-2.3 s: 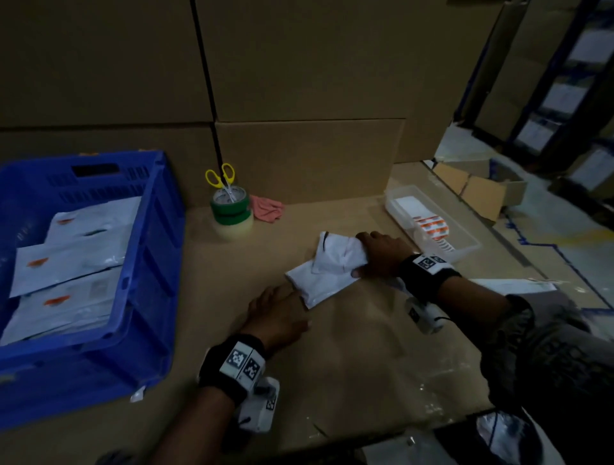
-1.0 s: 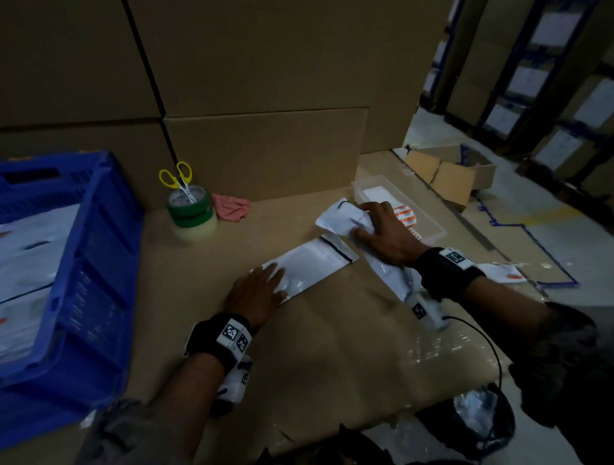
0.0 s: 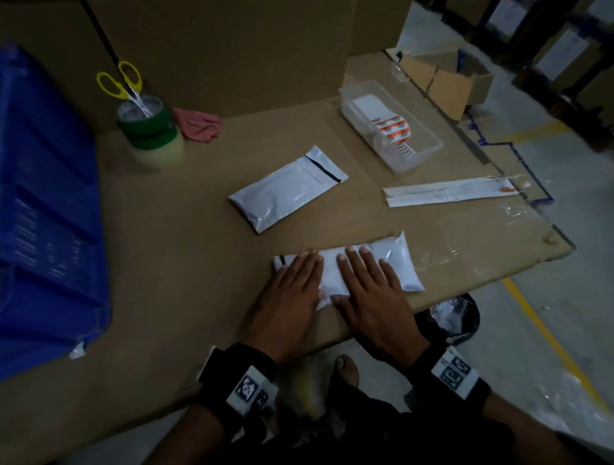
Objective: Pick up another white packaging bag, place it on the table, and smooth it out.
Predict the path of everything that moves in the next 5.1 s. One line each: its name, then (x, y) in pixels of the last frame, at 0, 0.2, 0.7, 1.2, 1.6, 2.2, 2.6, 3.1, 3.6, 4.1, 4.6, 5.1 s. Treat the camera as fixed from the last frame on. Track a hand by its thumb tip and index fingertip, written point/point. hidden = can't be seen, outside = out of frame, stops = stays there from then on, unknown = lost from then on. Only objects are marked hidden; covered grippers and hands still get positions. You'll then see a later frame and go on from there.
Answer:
white packaging bag: (343, 271) (345, 271) (342, 271) (339, 272) (344, 274) (352, 268) (347, 271) (349, 270) (358, 273) (358, 269) (351, 269) (355, 281)
left hand: (316, 290)/(311, 268) (315, 296)/(315, 263) (336, 283)/(327, 248) (304, 275)/(285, 240) (295, 286)/(289, 249) (305, 285)/(310, 255) (308, 287)/(308, 258) (320, 293)/(312, 247) (309, 267)/(305, 265) (308, 275)/(313, 264) (350, 296)/(331, 263) (346, 271)/(348, 284)
right hand: (339, 292)/(344, 259) (350, 289)/(346, 257) (352, 270)/(352, 235) (338, 273)/(333, 238) (364, 274)/(365, 243) (331, 277)/(330, 248) (352, 276)/(359, 237) (358, 279)/(354, 248) (363, 281)/(379, 270) (365, 277)/(368, 263) (363, 277)/(359, 245) (359, 279)/(365, 262)

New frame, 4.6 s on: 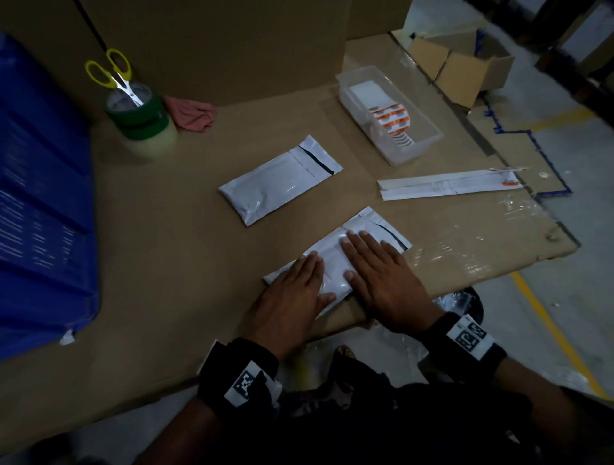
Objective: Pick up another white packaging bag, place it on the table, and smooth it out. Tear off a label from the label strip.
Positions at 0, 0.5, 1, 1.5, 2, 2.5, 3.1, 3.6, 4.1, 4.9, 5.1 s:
white packaging bag: (338, 265) (342, 276) (363, 279) (353, 277) (350, 284) (336, 298) (372, 266) (427, 229) (498, 194) stops
long white label strip: (449, 183) (449, 183) (449, 183) (449, 183) (449, 183) (449, 183) (449, 183) (449, 183) (454, 186) (437, 197) (445, 193)
small orange and white barcode label: hidden hidden hidden hidden hidden hidden hidden hidden (506, 168) (493, 181) (494, 180)
left hand: (333, 293)/(319, 257) (329, 268)/(332, 280) (294, 268)/(301, 249) (333, 304)/(321, 267) (339, 313)/(323, 264) (335, 318)/(322, 262) (344, 281)/(334, 242) (352, 277)/(345, 243) (440, 177)/(440, 167) (448, 196)/(463, 182) (469, 185)/(470, 179)
right hand: (349, 273)/(348, 240) (345, 275)/(353, 257) (378, 276)/(347, 252) (368, 268)/(376, 235) (364, 272)/(381, 238) (354, 281)/(368, 238) (371, 266)/(385, 222) (401, 241)/(392, 219) (473, 204)/(460, 191) (507, 188)/(502, 173) (505, 189)/(495, 175)

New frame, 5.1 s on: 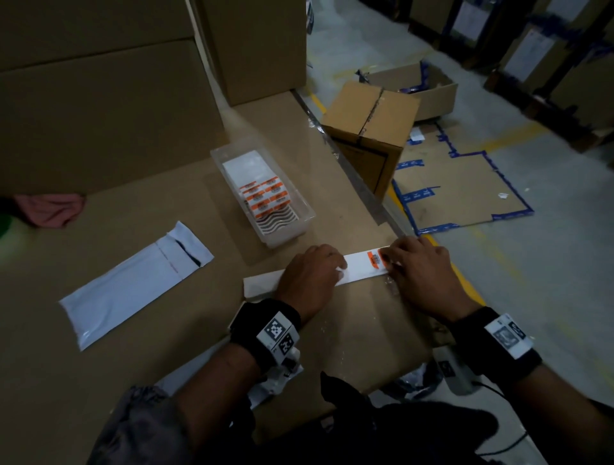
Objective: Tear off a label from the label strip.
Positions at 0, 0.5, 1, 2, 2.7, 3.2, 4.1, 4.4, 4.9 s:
long white label strip: (336, 270) (326, 278) (278, 253) outside outside outside outside outside outside
small orange and white barcode label: (375, 259) (366, 249) (350, 230) outside outside outside outside outside outside
left hand: (344, 270)/(347, 261) (357, 263)/(364, 257) (318, 227)/(324, 208) outside outside outside outside outside outside
right hand: (390, 267)/(382, 249) (381, 258)/(383, 257) (359, 222)/(354, 209) outside outside outside outside outside outside

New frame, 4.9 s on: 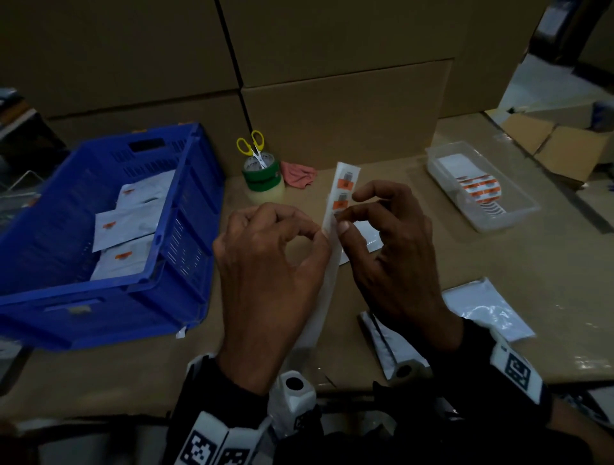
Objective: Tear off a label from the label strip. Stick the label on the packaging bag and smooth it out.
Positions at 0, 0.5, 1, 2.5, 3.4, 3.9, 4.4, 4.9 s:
white packaging bag: (455, 312) (455, 312) (455, 312) (455, 312) (449, 323) (439, 324) stops
long white label strip: (331, 268) (326, 260) (335, 266) (583, 274) (573, 271) stops
small orange and white barcode label: (341, 202) (343, 206) (353, 204) outside (439, 308) (437, 305) (434, 303) (443, 305)
left hand: (326, 232)/(321, 238) (327, 236)/(326, 234) (328, 229)/(328, 236) (572, 229)/(566, 228) (393, 324)/(398, 316) (389, 329)/(391, 324) stops
right hand: (344, 223)/(341, 219) (344, 225)/(345, 223) (361, 222)/(364, 223) outside (458, 313)/(441, 307) (429, 341)/(415, 322) (435, 303)/(436, 301) (429, 307)/(447, 297)

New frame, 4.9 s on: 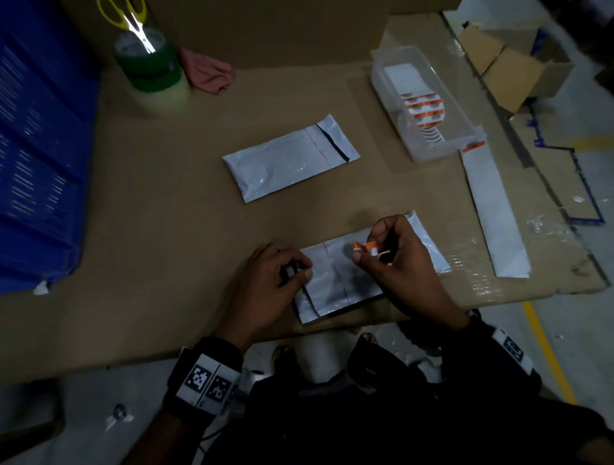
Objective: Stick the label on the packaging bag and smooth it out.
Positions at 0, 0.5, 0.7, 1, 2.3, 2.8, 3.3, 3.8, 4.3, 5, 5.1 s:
small orange and white barcode label: (366, 248) (361, 252) (355, 248) (358, 253) (357, 258) (375, 245) (359, 240) (368, 246) (378, 241) (357, 253) (358, 255)
left hand: (309, 273)/(311, 267) (323, 258)/(320, 258) (335, 248)/(328, 252) (324, 254)/(316, 257) (318, 268)/(312, 264) stops
right hand: (352, 251)/(372, 239) (359, 260)/(374, 235) (359, 257)/(373, 234) (359, 254)/(369, 238) (367, 254)/(368, 257) (365, 246)/(377, 251) (357, 249)/(363, 243) (370, 232)/(377, 243) (367, 250)/(376, 237) (367, 252)/(356, 253) (366, 254)/(356, 239)

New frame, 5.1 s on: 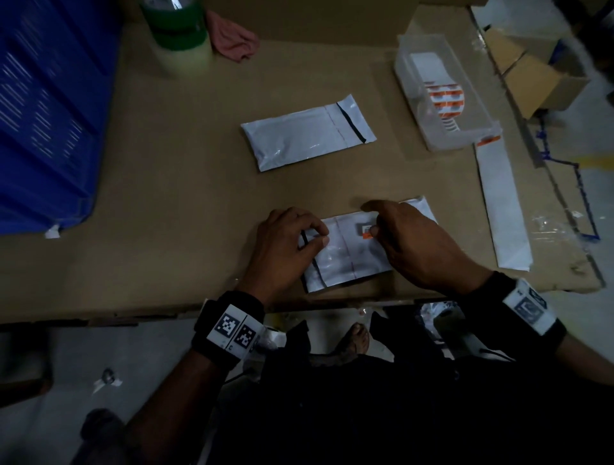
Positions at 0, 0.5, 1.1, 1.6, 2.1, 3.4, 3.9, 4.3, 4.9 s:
small orange and white barcode label: (368, 231) (366, 239) (356, 239) (353, 239) (349, 241) (352, 244) (383, 233) (400, 226) (364, 247)
left hand: (325, 239)/(325, 235) (334, 244)/(328, 235) (338, 259)/(332, 231) (339, 259)/(331, 231) (338, 261)/(330, 231) (347, 264)/(362, 215) (341, 268)/(371, 222) (336, 252)/(337, 211) (326, 246)/(330, 231)
right hand: (377, 230)/(368, 215) (362, 230)/(364, 236) (354, 230)/(363, 239) (354, 230)/(365, 239) (350, 234)/(369, 233) (360, 240)/(361, 243) (387, 234)/(390, 237) (403, 224)/(407, 224) (373, 236)/(362, 246)

